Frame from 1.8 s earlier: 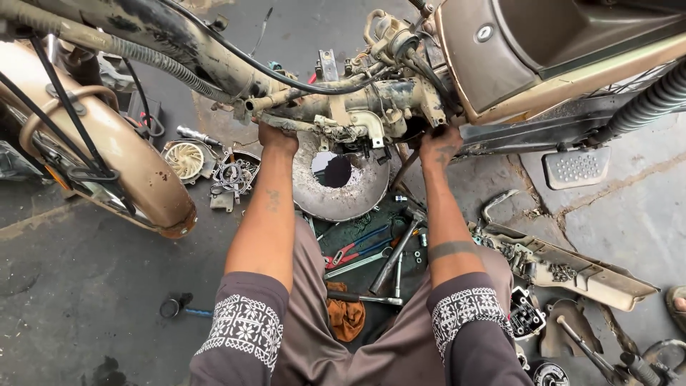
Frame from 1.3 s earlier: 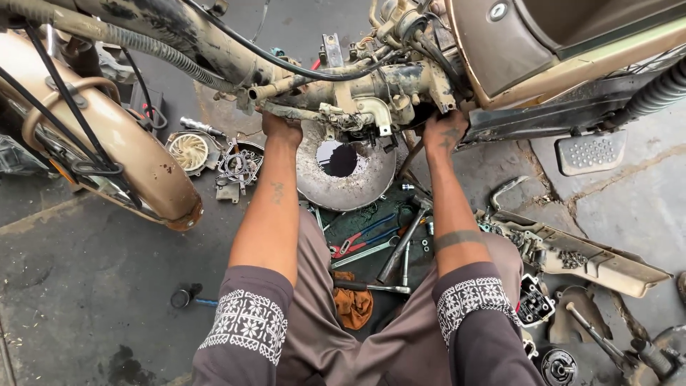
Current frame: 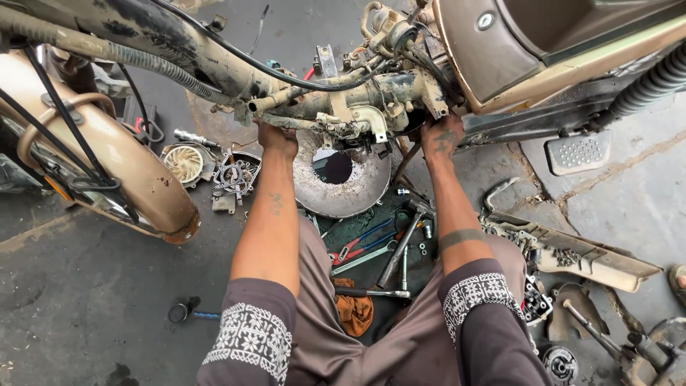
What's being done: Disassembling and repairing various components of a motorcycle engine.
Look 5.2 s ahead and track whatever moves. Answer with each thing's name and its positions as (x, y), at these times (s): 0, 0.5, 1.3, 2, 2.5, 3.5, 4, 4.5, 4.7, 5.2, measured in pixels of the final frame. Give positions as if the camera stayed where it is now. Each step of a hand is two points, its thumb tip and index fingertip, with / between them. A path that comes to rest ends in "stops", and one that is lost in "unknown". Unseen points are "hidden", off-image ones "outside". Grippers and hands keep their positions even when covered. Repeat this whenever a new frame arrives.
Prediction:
engine crankcase with long studs: hidden hidden hidden hidden hidden (352, 170) (357, 163) (349, 136) (344, 138) (338, 143)
left hand: (255, 112)/(273, 105) (257, 111)/(272, 109) (254, 110)/(267, 113) (262, 117)/(267, 106) (264, 120)/(270, 111) (356, 158)/(346, 159) (355, 172)/(345, 163) (347, 138)/(346, 142) (333, 134)/(332, 133) (323, 143)/(322, 135)
right hand: (430, 118)/(439, 119) (435, 118)/(439, 120) (337, 140)/(335, 143) (358, 140)/(358, 145) (354, 144)/(353, 144) (354, 110)/(355, 106) (441, 152)/(443, 149) (394, 252)/(396, 250) (412, 245)/(414, 244) (392, 232)/(410, 244)

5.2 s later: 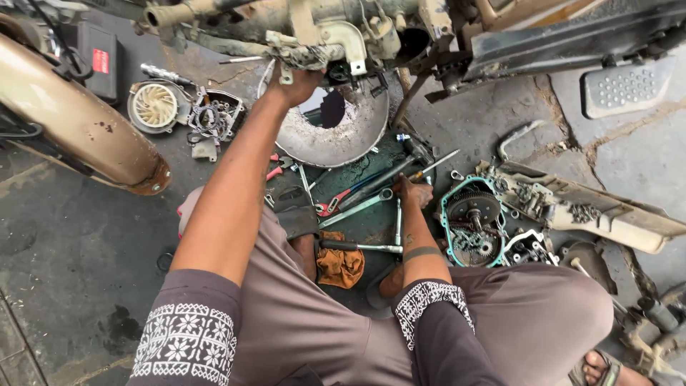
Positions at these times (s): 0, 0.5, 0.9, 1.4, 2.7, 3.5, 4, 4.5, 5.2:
yellow-handled screwdriver: (427, 169) (402, 200) (235, 377) (222, 333) (229, 279) (202, 278) (230, 218) (211, 222) (218, 97)
engine crankcase with long studs: (341, 73) (356, 86) (360, 79) (361, 83) (351, 97) (345, 97) (343, 102) (346, 99) (346, 97)
left hand: (323, 73)/(323, 64) (359, 89)/(331, 81) (368, 82)/(359, 82) (369, 82)/(346, 77) (242, 67)/(260, 68) (253, 48)/(249, 53) (257, 59)/(250, 64) (257, 55)/(251, 64) outside
right hand: (403, 177)/(422, 189) (393, 171)/(395, 175) (358, 174)/(375, 150) (362, 168)/(381, 144) (360, 154)/(376, 133) (356, 151)/(373, 130) (356, 132)/(366, 118) (352, 131)/(367, 115) (347, 128)/(363, 110)

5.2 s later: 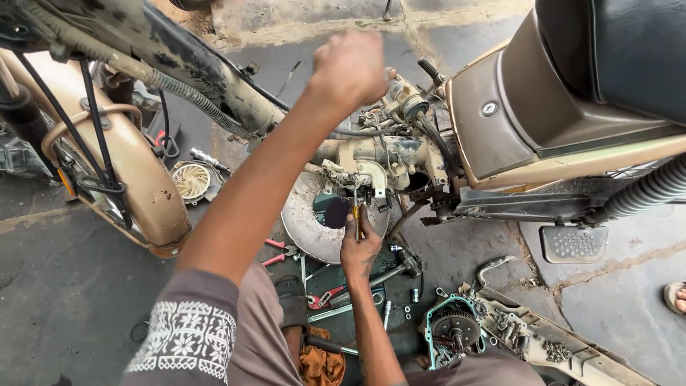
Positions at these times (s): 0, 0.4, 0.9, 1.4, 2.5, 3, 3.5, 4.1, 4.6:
yellow-handled screwdriver: (356, 211) (359, 212) (357, 212) (356, 213) (359, 217) (357, 218) (357, 218) (358, 220) (363, 231)
small metal bolt: hidden hidden hidden hidden hidden hidden (352, 61) (350, 51) (356, 131)
left hand: (388, 69)/(364, 43) (375, 77)/(370, 71) (364, 111)/(360, 106) (355, 123)/(351, 121) (358, 112)/(343, 106) (365, 126)/(351, 121) (374, 91)/(363, 84) (363, 77)/(350, 65) (451, 205)/(430, 192)

